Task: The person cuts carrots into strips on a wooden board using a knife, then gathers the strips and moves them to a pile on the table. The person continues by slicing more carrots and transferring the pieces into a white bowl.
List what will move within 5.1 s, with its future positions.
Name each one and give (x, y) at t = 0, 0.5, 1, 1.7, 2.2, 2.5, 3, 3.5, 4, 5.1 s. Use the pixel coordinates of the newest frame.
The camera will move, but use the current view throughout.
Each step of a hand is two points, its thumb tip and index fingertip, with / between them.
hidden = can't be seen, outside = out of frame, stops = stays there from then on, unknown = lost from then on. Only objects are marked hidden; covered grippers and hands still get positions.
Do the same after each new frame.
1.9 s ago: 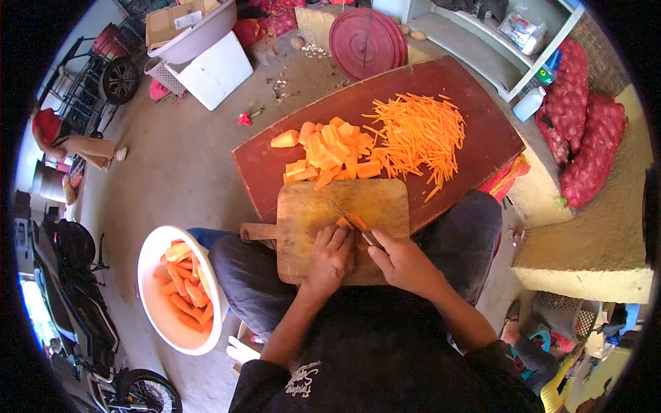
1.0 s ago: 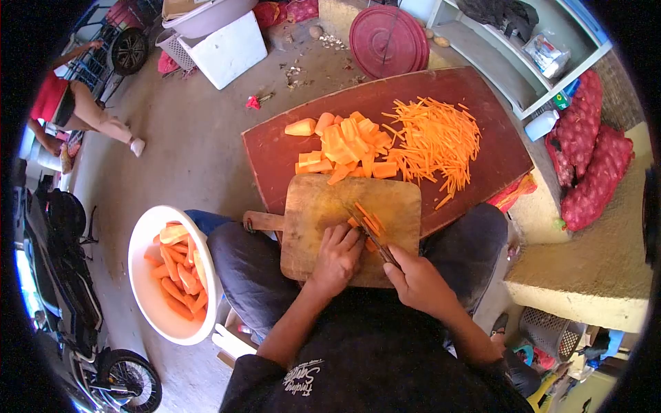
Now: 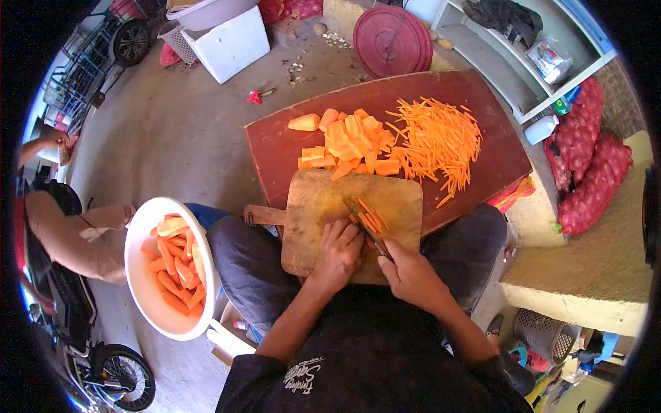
cleaver knife with dark handle: (371, 234) (370, 235) (368, 233) (371, 238) (376, 234) (379, 221) (373, 230) (378, 212) (398, 200) (461, 137)
carrot piece cut into strips: (364, 219) (364, 218) (366, 220) (365, 224) (366, 224) (362, 228) (368, 223) (365, 227) (390, 187) (446, 143)
left hand: (356, 254)/(360, 234) (355, 251)/(359, 234) (358, 248)/(363, 236) (353, 240)/(356, 229) (353, 242)/(356, 230) (356, 237)/(358, 225) (355, 241)/(358, 226) (356, 235)/(357, 226) (348, 229)/(346, 224) (444, 134)/(445, 124)
right hand: (382, 258)/(383, 247) (383, 260)/(383, 248) (381, 258)/(381, 243) (385, 264)/(385, 254) (392, 253)/(388, 240) (397, 245)/(395, 244) (388, 252)/(386, 242) (396, 237)/(389, 231) (417, 214)/(413, 216) (482, 148)/(464, 148)

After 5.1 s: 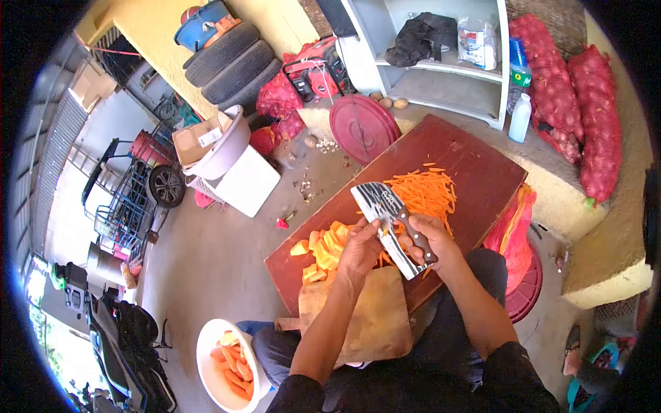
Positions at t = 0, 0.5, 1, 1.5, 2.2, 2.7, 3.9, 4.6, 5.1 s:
cleaver knife with dark handle: (388, 219) (406, 208) (400, 211) (398, 217) (392, 218) (390, 222) (362, 312) (370, 308) (364, 317)
stack of carrot slices: hidden hidden hidden hidden hidden (304, 244) (344, 310) (339, 313) (342, 316)
left hand: (379, 222)/(383, 209) (385, 222)/(390, 213) (387, 233)/(385, 216) (348, 239)/(358, 220) (330, 247)/(329, 229) (319, 242)/(312, 232) (350, 324)/(337, 306) (344, 320)/(334, 305) (344, 324)/(337, 308)
right hand: (413, 216)/(399, 225) (419, 205)/(410, 211) (408, 213)/(404, 222) (403, 219)/(403, 228) (398, 223)/(400, 230) (396, 226)/(398, 233) (376, 328)/(377, 323) (384, 322)/(385, 318) (377, 332)/(379, 329)

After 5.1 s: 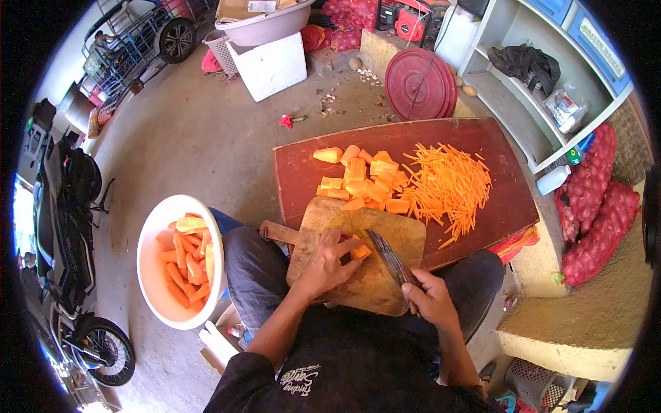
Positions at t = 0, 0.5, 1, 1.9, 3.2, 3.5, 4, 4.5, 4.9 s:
cleaver knife with dark handle: (391, 262) (384, 273) (379, 271) (373, 274) (369, 268) (368, 261) (366, 268) stops
left hand: (356, 260)/(359, 240) (351, 269)/(357, 250) (358, 268)/(357, 251) (351, 269)/(358, 253) (347, 270)/(355, 255) stops
right hand: (404, 284)/(399, 281) (396, 294)/(395, 301) (389, 299)/(386, 287) (378, 303)/(383, 292) (372, 291)/(376, 276) (373, 285)/(375, 271) (368, 290)/(372, 276) (375, 292)/(377, 285) (372, 294)/(376, 284)

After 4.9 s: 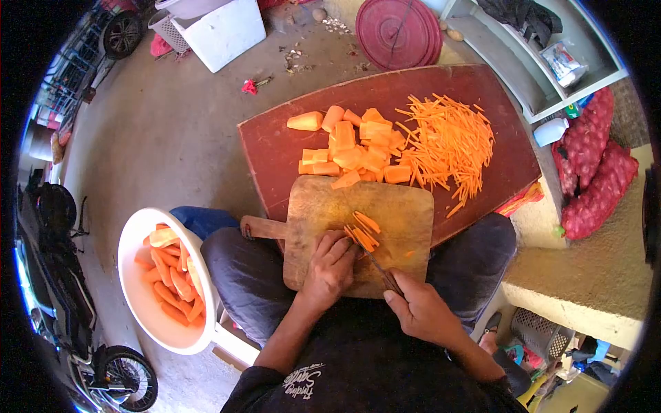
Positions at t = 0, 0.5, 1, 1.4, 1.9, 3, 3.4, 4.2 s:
cleaver knife with dark handle: (377, 265) (372, 256) (370, 258) (372, 256) (371, 262) (367, 258) (379, 250) (368, 268)
stack of carrot slices: (362, 234) (362, 234) (363, 235) (363, 235) (362, 236) (363, 238) (363, 241) (375, 241)
left hand: (350, 262)/(356, 246) (348, 261)/(357, 246) (347, 263)/(354, 247) (345, 261)/(353, 250) (346, 261)/(353, 248) (346, 263)/(353, 254) (349, 255)/(354, 252) (307, 235)/(297, 221)
right hand: (388, 292)/(389, 277) (385, 286)/(383, 268) (385, 289)/(384, 273) (381, 281)/(381, 264) (383, 293)/(384, 283) (376, 285)/(378, 277) (391, 283)/(389, 276) (389, 291)/(387, 286)

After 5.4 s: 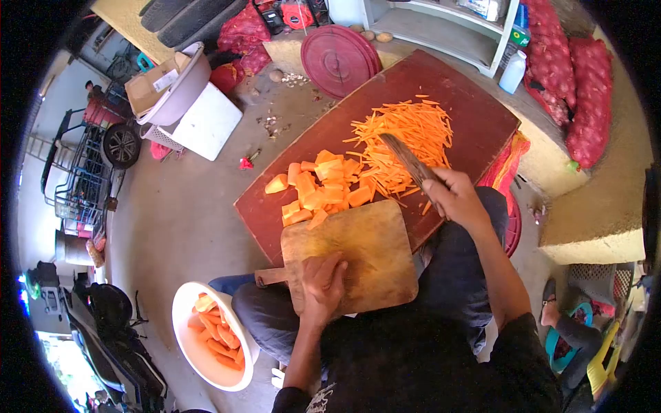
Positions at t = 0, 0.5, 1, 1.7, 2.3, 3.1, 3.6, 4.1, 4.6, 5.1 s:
cleaver knife with dark handle: (411, 165) (416, 165) (414, 165) (372, 257) (355, 278) (351, 276) (352, 274) (354, 283) (338, 269) (338, 276)
carrot chunk: hidden hidden (338, 192) (331, 269) (336, 268) stops
left hand: (341, 265)/(339, 257) (359, 199)/(363, 187) (347, 191)/(346, 175) (328, 272)/(320, 261) (345, 280)/(338, 268) (346, 282)/(338, 269) (345, 283)/(339, 272) (345, 282)/(338, 270) (342, 282)/(333, 269) (339, 282)/(331, 269)
right hand: (425, 182)/(424, 191) (429, 175)/(425, 184) (427, 178)/(425, 189) (390, 271)/(396, 276) (369, 296)/(370, 285) (363, 291)/(367, 284) (362, 290)/(369, 280) (368, 301)/(371, 289) (354, 289)/(358, 281) (350, 292)/(357, 281)

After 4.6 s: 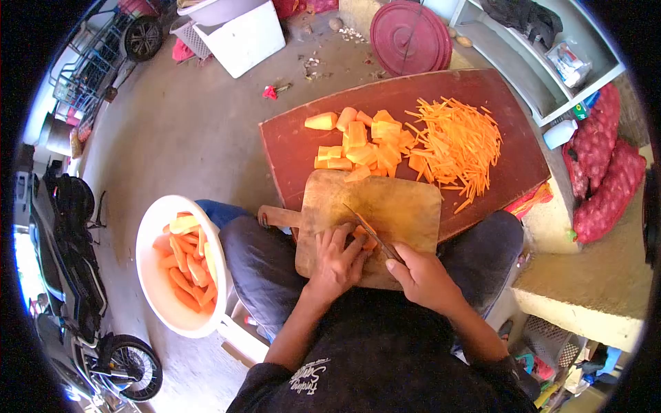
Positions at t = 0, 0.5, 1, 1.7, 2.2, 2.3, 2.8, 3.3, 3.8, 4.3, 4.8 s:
cleaver knife with dark handle: (376, 235) (371, 243) (381, 257) (373, 250) (382, 257) (382, 257) (377, 248) (378, 253) (378, 252) (377, 253) (378, 245)
left hand: (365, 250)/(363, 233) (360, 249)/(359, 232) (367, 255)/(365, 242) (363, 256)/(365, 241) (364, 255)/(363, 241) (362, 255)/(363, 241) (358, 256)/(363, 240) (351, 261)/(361, 243) stops
right hand: (389, 262)/(392, 255) (380, 264)/(387, 254) (389, 280)/(396, 272) (384, 276)/(389, 258) (395, 279)/(396, 266) (394, 282)/(396, 268) (385, 268)/(387, 254) (388, 275)/(392, 264) (387, 276)/(394, 271) (387, 276)/(396, 273) (387, 268)/(392, 265)

